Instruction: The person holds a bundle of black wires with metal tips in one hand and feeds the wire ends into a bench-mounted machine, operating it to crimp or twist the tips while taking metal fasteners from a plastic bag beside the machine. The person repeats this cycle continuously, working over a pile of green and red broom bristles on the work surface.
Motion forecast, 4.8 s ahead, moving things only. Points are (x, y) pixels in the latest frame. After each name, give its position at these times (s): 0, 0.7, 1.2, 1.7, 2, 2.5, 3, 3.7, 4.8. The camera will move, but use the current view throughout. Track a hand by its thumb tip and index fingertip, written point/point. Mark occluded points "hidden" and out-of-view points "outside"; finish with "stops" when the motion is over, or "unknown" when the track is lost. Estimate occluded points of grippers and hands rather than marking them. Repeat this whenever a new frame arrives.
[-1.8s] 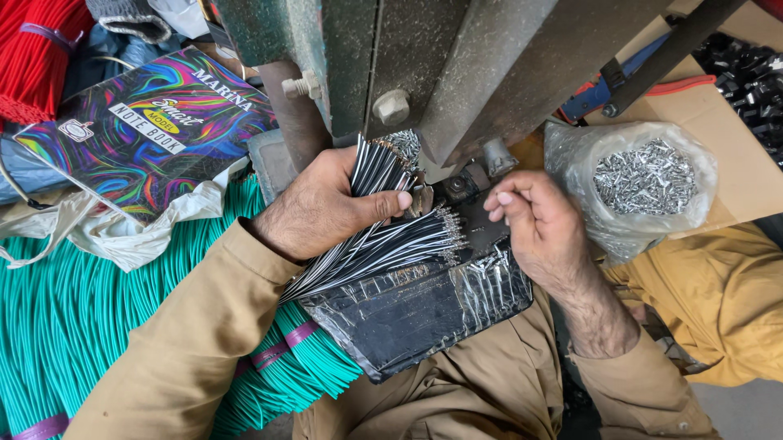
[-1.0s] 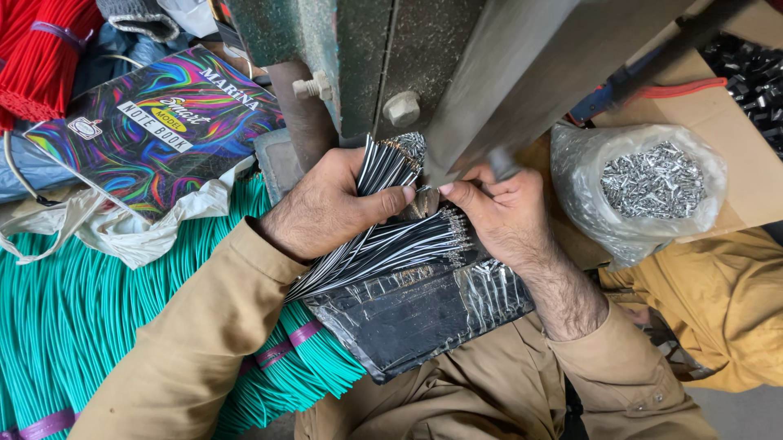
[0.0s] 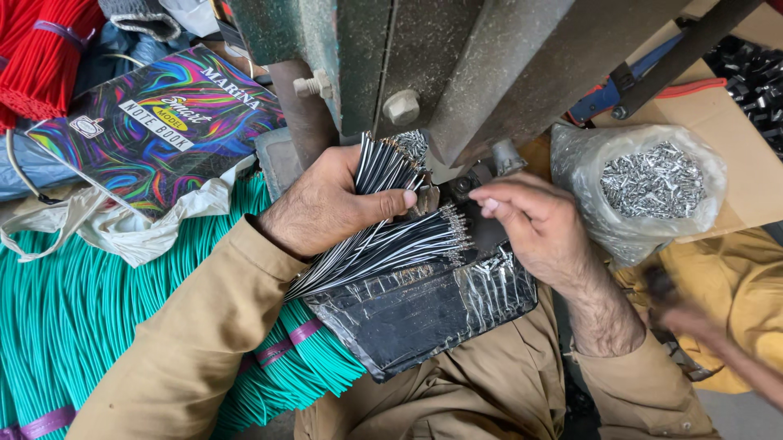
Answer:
right hand: (489, 203)/(480, 196) (447, 188)/(446, 185) (471, 237)/(468, 222) (489, 232)/(490, 219) (496, 211)/(497, 201) (452, 185)/(449, 183) (450, 189)/(451, 193) (482, 238)/(491, 225) (448, 189)/(448, 183)

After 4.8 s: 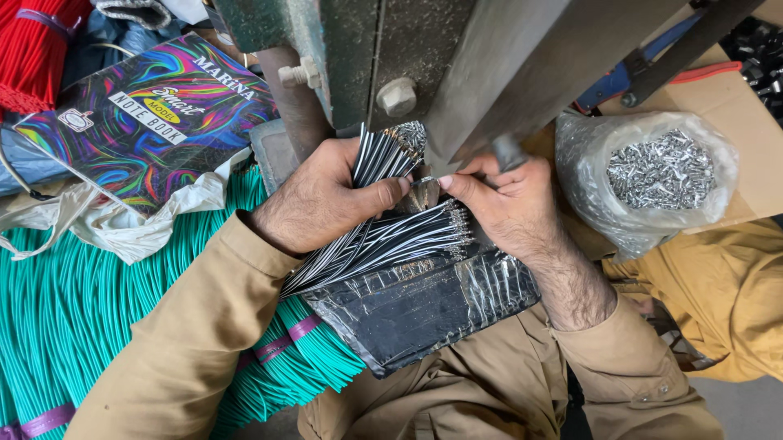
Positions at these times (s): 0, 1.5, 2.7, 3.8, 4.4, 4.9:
left hand: (405, 191)/(405, 189) (406, 190)/(408, 191) (411, 190)/(407, 190) (416, 209)/(409, 193) (410, 196)/(411, 191) (407, 193)/(410, 186)
right hand: (449, 182)/(449, 175) (452, 181)/(452, 174) (470, 182)/(464, 180) (529, 232)/(521, 215) (502, 216)/(503, 204) (464, 183)/(458, 180)

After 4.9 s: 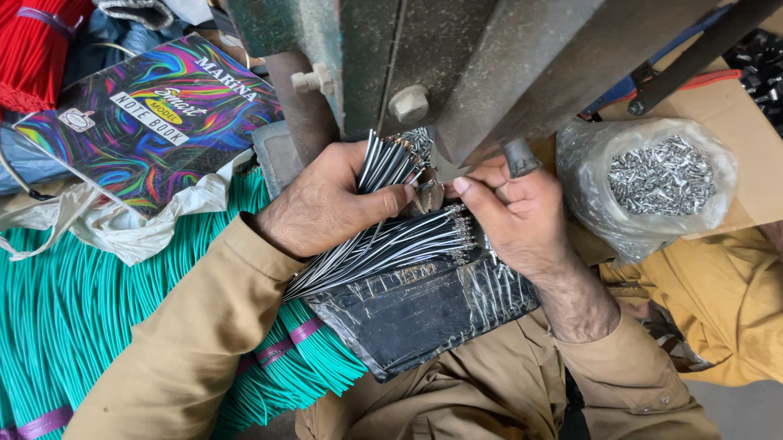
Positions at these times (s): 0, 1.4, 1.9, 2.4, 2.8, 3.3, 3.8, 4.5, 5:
left hand: (409, 197)/(412, 190) (419, 201)/(417, 191) (420, 201)/(419, 193) (414, 197)/(416, 193) (413, 190)/(415, 186) (413, 192)/(412, 190) (418, 201)/(417, 188) (412, 193)/(414, 190) (425, 209)/(420, 193)
right hand: (465, 187)/(459, 183) (506, 218)/(501, 205) (500, 232)/(501, 217) (483, 182)/(477, 176) (453, 182)/(452, 182) (452, 183)/(455, 186) (459, 176)/(462, 171) (454, 184)/(456, 182) (471, 204)/(467, 191)

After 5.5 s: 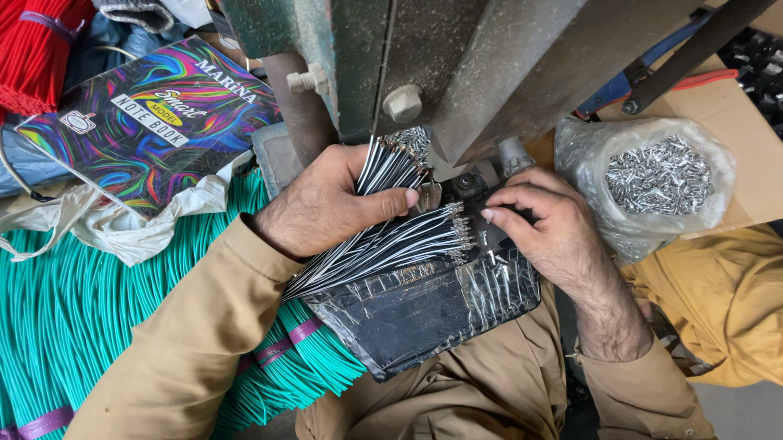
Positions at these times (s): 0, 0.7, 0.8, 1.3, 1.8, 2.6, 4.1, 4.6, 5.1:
right hand: (488, 216)/(492, 202) (476, 187)/(471, 181) (462, 185)/(460, 183) (452, 187)/(453, 185) (500, 262)/(498, 242) (532, 219)/(526, 208) (490, 220)/(499, 213) (494, 215)/(503, 210) (484, 188)/(479, 178)

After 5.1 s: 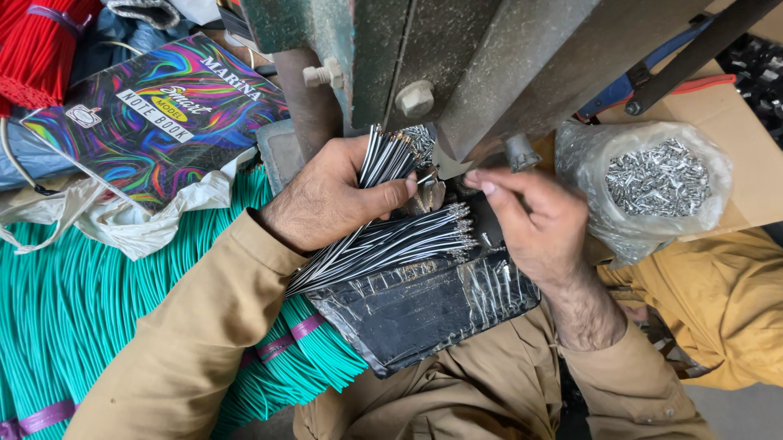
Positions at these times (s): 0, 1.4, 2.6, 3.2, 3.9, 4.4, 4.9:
right hand: (487, 187)/(482, 178) (485, 238)/(487, 225) (513, 195)/(517, 193) (458, 181)/(456, 173) (451, 184)/(452, 179) (514, 239)/(511, 223) (495, 188)/(492, 179)

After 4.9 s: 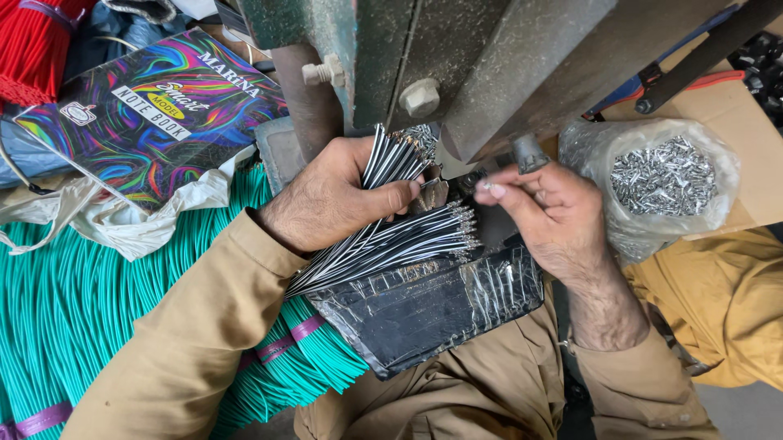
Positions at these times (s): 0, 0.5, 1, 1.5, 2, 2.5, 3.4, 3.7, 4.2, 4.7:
right hand: (498, 188)/(494, 179) (456, 181)/(454, 172) (464, 201)/(460, 191) (505, 233)/(501, 223) (500, 247)/(501, 228) (506, 212)/(506, 202) (456, 184)/(456, 177) (456, 185)/(456, 179) (516, 245)/(513, 232) (489, 183)/(483, 177)

